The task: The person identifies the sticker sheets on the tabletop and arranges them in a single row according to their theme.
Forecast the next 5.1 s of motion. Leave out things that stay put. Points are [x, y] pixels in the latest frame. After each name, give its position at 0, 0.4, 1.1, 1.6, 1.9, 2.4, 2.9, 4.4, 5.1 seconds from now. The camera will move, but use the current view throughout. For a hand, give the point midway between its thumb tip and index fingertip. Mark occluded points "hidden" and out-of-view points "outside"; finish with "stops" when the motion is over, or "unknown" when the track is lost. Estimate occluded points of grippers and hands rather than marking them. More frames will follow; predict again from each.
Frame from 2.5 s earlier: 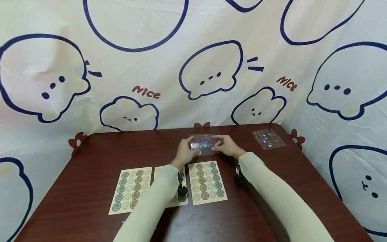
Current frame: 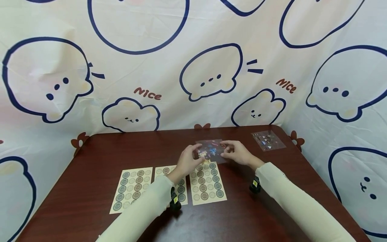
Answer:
clear sheet of colorful stickers: [211, 152] [215, 155] [221, 160] [227, 166] [230, 170] [235, 175] [237, 178] stops
left hand: [200, 151] [203, 154] [210, 158] [215, 163] [218, 168] [224, 174] [226, 177] [224, 181] [224, 181]
right hand: [217, 148] [220, 151] [227, 156] [233, 162] [236, 166] [241, 171] [243, 174] [243, 178] [243, 178]

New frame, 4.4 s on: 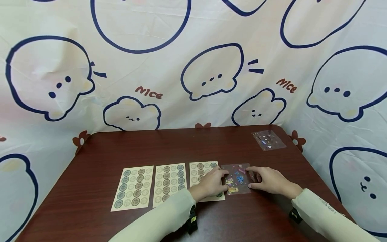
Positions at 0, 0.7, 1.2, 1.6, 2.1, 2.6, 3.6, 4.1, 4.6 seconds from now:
clear sheet of small silvery stickers: [268, 140] [268, 140] [268, 140] [268, 140] [268, 140] [268, 140] [267, 140] [260, 142] [250, 145]
left hand: [224, 180] [225, 180] [226, 175] [227, 172] [228, 169] [231, 167] [229, 160] [224, 158] [220, 157]
right hand: [243, 178] [243, 177] [243, 173] [244, 169] [251, 160] [257, 153] [268, 146] [263, 146] [253, 147]

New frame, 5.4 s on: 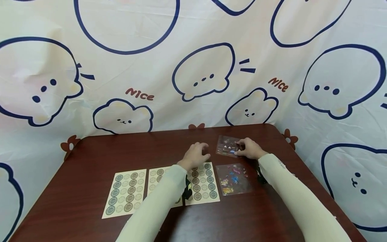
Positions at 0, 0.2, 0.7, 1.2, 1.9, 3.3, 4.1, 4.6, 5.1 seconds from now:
clear sheet of small silvery stickers: [229, 147] [225, 147] [213, 147] [208, 149] stops
left hand: [206, 151] [203, 149] [197, 147] stops
right hand: [232, 148] [227, 148] [216, 149] [211, 148] stops

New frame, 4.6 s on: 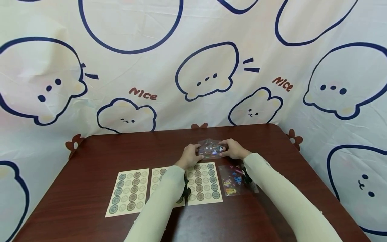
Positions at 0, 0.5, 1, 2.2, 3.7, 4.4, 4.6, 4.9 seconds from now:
clear sheet of small silvery stickers: [210, 149] [210, 147] [209, 148] [212, 147] [219, 148] [226, 152] [228, 154] [232, 156]
left hand: [199, 150] [199, 150] [199, 149] [200, 148] [209, 149] [215, 153] [217, 154] [221, 157]
right hand: [215, 149] [214, 148] [214, 147] [216, 145] [224, 146] [231, 150] [233, 151] [237, 152]

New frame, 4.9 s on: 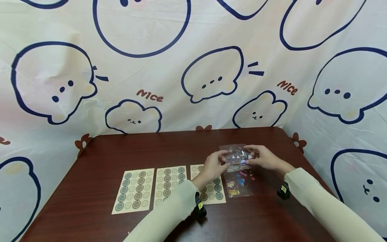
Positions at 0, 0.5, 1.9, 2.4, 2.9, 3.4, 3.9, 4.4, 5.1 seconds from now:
clear sheet of small silvery stickers: [236, 157] [241, 160] [253, 169] [257, 172] [261, 173] [265, 174] [268, 176] stops
left hand: [225, 158] [230, 161] [245, 170] [248, 172] [252, 174] [256, 174] [258, 176] [258, 176] [258, 180]
right hand: [241, 154] [246, 157] [259, 166] [262, 169] [266, 170] [270, 171] [273, 173] stops

